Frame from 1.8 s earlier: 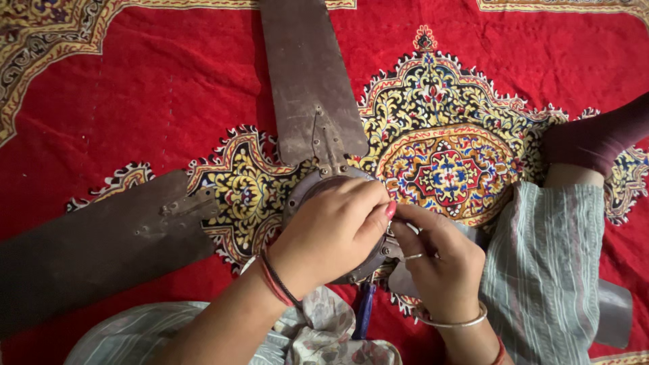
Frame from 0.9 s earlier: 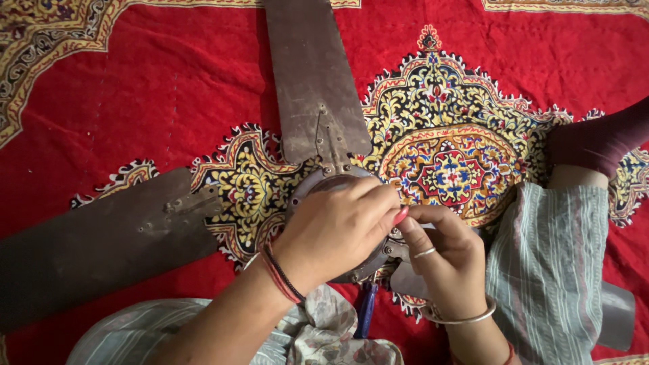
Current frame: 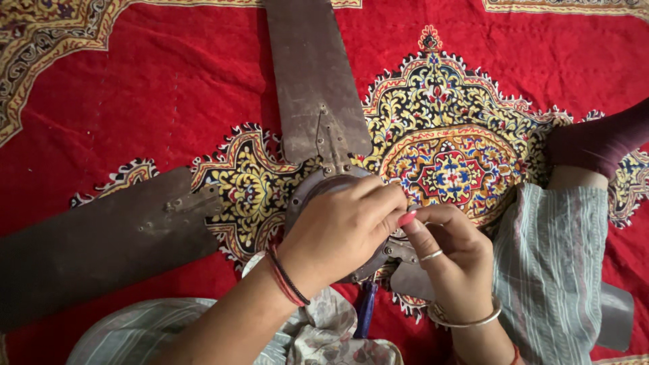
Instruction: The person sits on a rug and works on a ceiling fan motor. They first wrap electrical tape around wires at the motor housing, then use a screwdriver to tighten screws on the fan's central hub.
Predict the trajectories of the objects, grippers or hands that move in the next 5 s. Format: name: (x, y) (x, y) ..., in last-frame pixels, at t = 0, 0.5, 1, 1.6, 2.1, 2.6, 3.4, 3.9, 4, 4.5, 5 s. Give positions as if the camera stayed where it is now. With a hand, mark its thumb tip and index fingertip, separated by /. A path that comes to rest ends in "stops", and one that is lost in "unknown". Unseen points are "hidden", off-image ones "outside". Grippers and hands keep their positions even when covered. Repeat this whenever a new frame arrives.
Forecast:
thin black and red fan wires: (400, 227) (402, 225) (399, 231) (401, 234) (394, 238) stops
left hand: (406, 217)/(397, 209) (361, 166)/(345, 169) (389, 209)/(384, 207) (399, 213)/(397, 202) (400, 211)/(396, 203) (400, 214)/(392, 209) (396, 208)/(393, 205) (394, 221)/(393, 219) (393, 221)/(392, 218) (403, 220)/(388, 217) (394, 209)/(388, 207)
right hand: (408, 226)/(412, 220) (433, 206)/(433, 203) (412, 214)/(427, 190) (416, 220)/(414, 210) (408, 220)/(406, 216) (405, 223)/(404, 216) (405, 225)/(403, 213) (403, 225)/(411, 216) (403, 226)/(411, 218) (398, 228)/(405, 220) (402, 228)/(401, 216)

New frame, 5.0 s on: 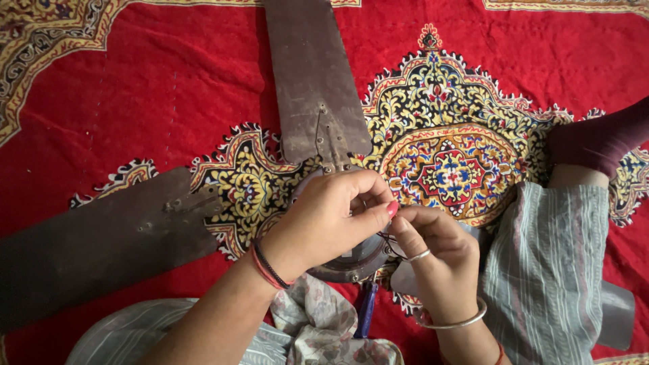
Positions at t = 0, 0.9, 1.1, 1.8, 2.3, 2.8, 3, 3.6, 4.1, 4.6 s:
left hand: (391, 209)/(385, 207) (392, 209)/(382, 208) (391, 209)/(383, 205) (399, 222)/(404, 211) (388, 221)/(401, 208) (386, 215)/(381, 206) (389, 212)/(373, 222) (393, 219)/(394, 207) (380, 204)/(380, 211) (383, 218)/(397, 201)

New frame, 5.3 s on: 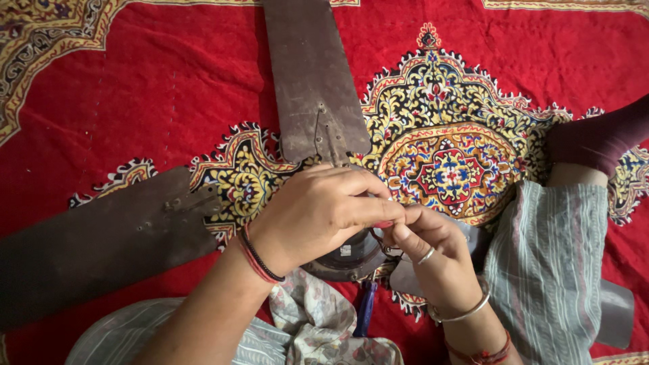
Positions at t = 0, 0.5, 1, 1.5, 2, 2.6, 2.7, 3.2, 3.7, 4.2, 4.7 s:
thin black and red fan wires: (383, 239) (384, 238) (384, 231) (387, 237) (399, 233) (394, 232) (394, 232) (400, 229) (416, 225) (431, 225) (424, 236)
left hand: (379, 218)/(397, 217) (389, 228)/(385, 220) (383, 208)/(373, 214) (393, 220)/(404, 206) (380, 199)/(369, 195) (363, 187)/(355, 184) (364, 187)/(356, 183) (351, 171)/(340, 174) (423, 244)/(429, 210) (425, 227)/(428, 217) (421, 250)/(421, 238)
right hand: (401, 229)/(388, 228) (399, 231)/(390, 228) (390, 230)/(393, 225) (404, 222)/(397, 221) (434, 205)/(437, 181) (440, 222)/(413, 221) (433, 228)/(415, 216) (439, 214)/(441, 202) (436, 229)/(460, 196) (453, 227)/(482, 198) (444, 238)/(468, 206)

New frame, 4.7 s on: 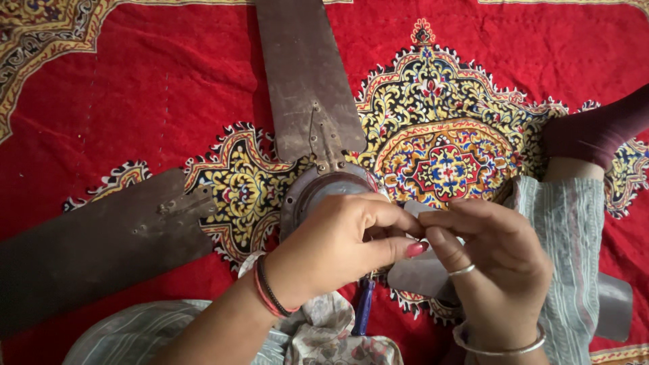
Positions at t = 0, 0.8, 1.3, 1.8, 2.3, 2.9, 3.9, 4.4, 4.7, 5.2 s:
thin black and red fan wires: (418, 237) (396, 225) (394, 226) (385, 228) (397, 234) (385, 230) (377, 226) (387, 226) (389, 227) (378, 226)
left hand: (415, 251)/(415, 240) (399, 213)/(402, 211) (396, 206)/(401, 203) (391, 204)/(389, 207) (405, 222)/(400, 222) (393, 209)/(387, 206) (370, 178)/(381, 187) (391, 207)/(381, 206) (394, 207)/(383, 211) (379, 193)/(380, 193)
right hand: (438, 239)/(461, 206) (409, 236)/(405, 224) (407, 227)/(403, 223) (411, 225)/(405, 219) (415, 222)/(408, 222) (409, 224)/(405, 220) (408, 222)/(402, 217) (407, 224)/(400, 214) (393, 227)/(401, 213) (396, 229)/(400, 218)

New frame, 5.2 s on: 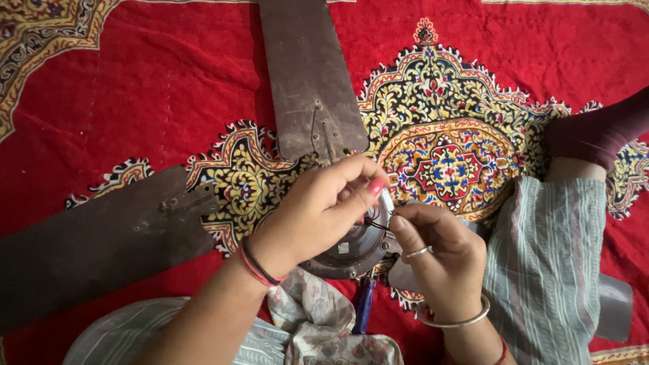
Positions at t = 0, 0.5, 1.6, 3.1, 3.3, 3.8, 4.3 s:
left hand: (380, 189)/(381, 189) (386, 212)/(378, 205) (377, 213)/(396, 196) (391, 216)/(392, 207) (390, 215)/(389, 209) (390, 215)/(390, 206) (382, 207)/(382, 203)

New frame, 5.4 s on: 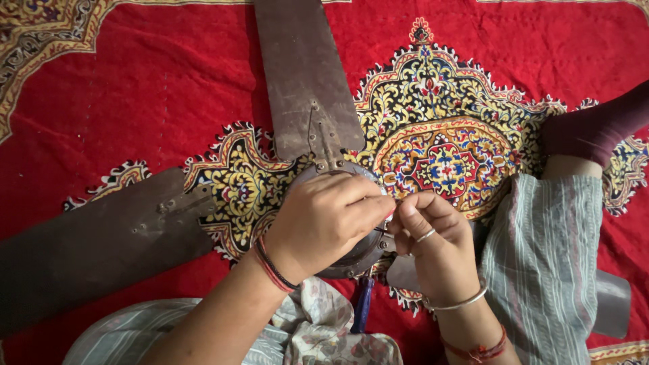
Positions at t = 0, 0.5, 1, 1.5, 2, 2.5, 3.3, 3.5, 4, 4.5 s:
left hand: (382, 215)/(387, 208) (385, 219)/(394, 212) (384, 203)/(379, 199) (382, 208)/(371, 220) (378, 208)/(371, 226) (372, 207)/(388, 188) (380, 214)/(384, 202) (380, 211)/(375, 205) (378, 195)/(368, 219) (361, 202)/(394, 197)
right hand: (410, 209)/(404, 210) (402, 216)/(393, 216) (391, 219)/(394, 210) (386, 219)/(392, 211) (389, 219)/(394, 216) (395, 214)/(399, 210) (393, 215)/(395, 210) (388, 215)/(392, 210) (384, 214)/(389, 208) (395, 212)/(396, 205)

